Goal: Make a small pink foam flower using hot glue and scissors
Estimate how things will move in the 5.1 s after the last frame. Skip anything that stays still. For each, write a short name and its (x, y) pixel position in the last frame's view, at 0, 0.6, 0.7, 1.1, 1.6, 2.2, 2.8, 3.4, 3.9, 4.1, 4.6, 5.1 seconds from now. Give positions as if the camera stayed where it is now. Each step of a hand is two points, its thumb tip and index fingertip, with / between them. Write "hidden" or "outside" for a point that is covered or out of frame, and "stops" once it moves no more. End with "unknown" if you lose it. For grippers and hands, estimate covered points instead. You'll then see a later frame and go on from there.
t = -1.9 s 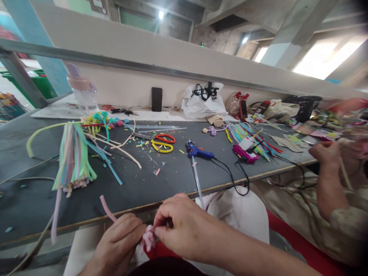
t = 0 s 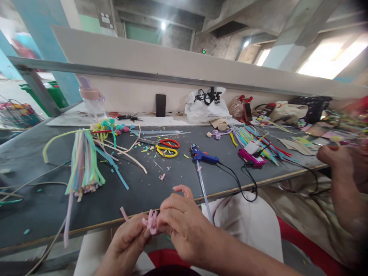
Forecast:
pink foam flower with stem: (151, 222) (151, 225) (151, 224) (150, 223) (149, 221) (150, 222) (152, 216) (152, 215) (152, 215) (152, 215) (151, 232) (153, 255)
left hand: (152, 229)/(158, 235) (148, 230)/(157, 234) (147, 231)/(157, 233) (142, 230)/(155, 228) (140, 228)/(154, 225) (141, 230)/(155, 226) (148, 227)/(157, 224) (151, 224)/(156, 233) (150, 225)/(149, 244) (150, 224)/(148, 245) (149, 235)/(153, 249) (153, 256)/outside
right hand: (162, 221)/(155, 227) (161, 221)/(160, 225) (160, 223)/(159, 227) (159, 222)/(160, 226) (157, 218)/(159, 226) (162, 219)/(162, 226) (162, 219)/(160, 217) (163, 213)/(158, 218) (168, 216)/(159, 222) (169, 217)/(160, 223) (158, 223)/(158, 229) (153, 248)/(149, 245)

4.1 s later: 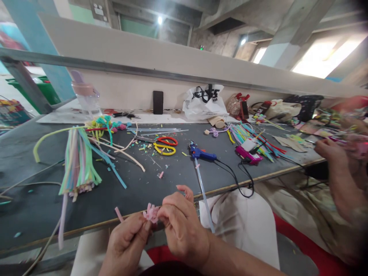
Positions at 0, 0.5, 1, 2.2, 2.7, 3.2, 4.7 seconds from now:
pink foam flower with stem: (151, 213) (151, 231) (153, 254) (153, 125) (189, 141) (183, 136) (190, 146)
left hand: (149, 223)/(147, 243) (149, 234)/(153, 247) (153, 255)/outside (160, 132)/(160, 134) (180, 146)/(185, 145) (183, 140)/(183, 147) (186, 151)/(188, 156)
right hand: (169, 215)/(160, 221) (158, 222)/(158, 228) (153, 247)/(149, 244) (179, 141)/(174, 137) (186, 149)/(189, 135) (192, 144)/(191, 135) (191, 146)/(189, 142)

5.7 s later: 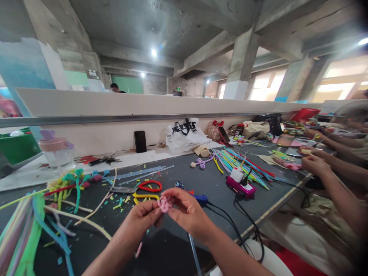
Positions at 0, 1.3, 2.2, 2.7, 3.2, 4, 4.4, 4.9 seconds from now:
left hand: (164, 208)/(162, 219) (162, 208)/(158, 221) (163, 210)/(169, 209) (158, 209)/(162, 212) (159, 207)/(161, 208) (155, 209)/(159, 212) (159, 204)/(160, 211) (158, 209)/(162, 219)
right hand: (166, 211)/(163, 198) (164, 211)/(161, 195) (163, 212)/(161, 202) (168, 207)/(164, 204) (166, 205)/(164, 205) (170, 208)/(167, 210) (175, 195)/(171, 194) (169, 203)/(164, 202)

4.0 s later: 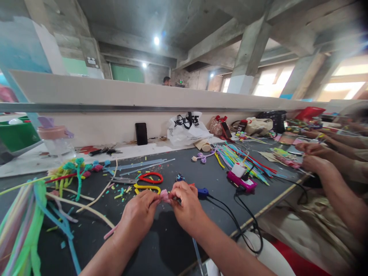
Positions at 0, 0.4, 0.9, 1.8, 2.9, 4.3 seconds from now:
pink foam flower with stem: (164, 196) (163, 192) (163, 196) (164, 198) (161, 205) (162, 201)
left hand: (157, 200)/(161, 203) (162, 195)/(163, 202) (161, 200)/(165, 209) (162, 200)/(166, 213) (155, 211)/(153, 225) (162, 203)/(159, 213)
right hand: (172, 199)/(169, 201) (178, 187)/(174, 186) (172, 195)/(168, 193) (173, 198)/(170, 201) (175, 204)/(174, 209) (176, 201)/(175, 206)

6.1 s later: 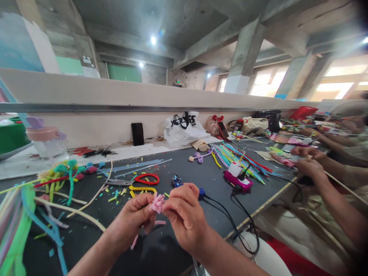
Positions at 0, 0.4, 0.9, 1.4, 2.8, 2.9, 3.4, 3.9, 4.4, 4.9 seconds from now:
pink foam flower with stem: (158, 203) (159, 204) (155, 196) (164, 192) (161, 199) (161, 200) (160, 204) (162, 205) (158, 208) (165, 203)
left hand: (156, 204)/(156, 211) (158, 204)/(156, 214) (157, 201)/(155, 200) (157, 206)/(162, 200) (154, 205)/(157, 207) (153, 205)/(156, 207) (143, 202)/(152, 200) (154, 212)/(159, 195) (159, 213)/(160, 205) (152, 209)/(156, 202)
right hand: (166, 207)/(163, 211) (167, 207)/(163, 214) (168, 200)/(164, 188) (164, 199)/(157, 195) (159, 204)/(162, 216) (159, 204)/(162, 217) (162, 206)/(158, 216) (166, 211)/(158, 213) (162, 207)/(157, 215) (169, 202)/(168, 217)

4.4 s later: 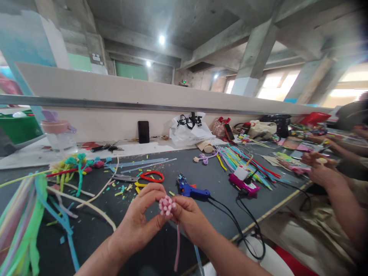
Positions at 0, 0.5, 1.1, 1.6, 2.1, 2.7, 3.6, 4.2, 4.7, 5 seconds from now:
pink foam flower with stem: (166, 205) (174, 201) (174, 199) (173, 201) (172, 200) (176, 208) (170, 214) (172, 209) (173, 195) (173, 195)
left hand: (168, 211)/(169, 203) (161, 206)/(166, 200) (162, 207)/(169, 205) (162, 210)/(170, 212) (159, 205)/(168, 208) (160, 211)/(164, 211) (169, 218)/(166, 222) (168, 216)/(167, 221) (165, 201)/(162, 206) (165, 206)/(171, 204)
right hand: (171, 205)/(166, 213) (179, 200)/(177, 215) (177, 201)/(174, 211) (177, 203)/(170, 203) (176, 201)/(170, 206) (178, 208)/(173, 208) (173, 211)/(169, 213) (176, 208)/(172, 209) (175, 198)/(173, 198) (177, 198)/(175, 200)

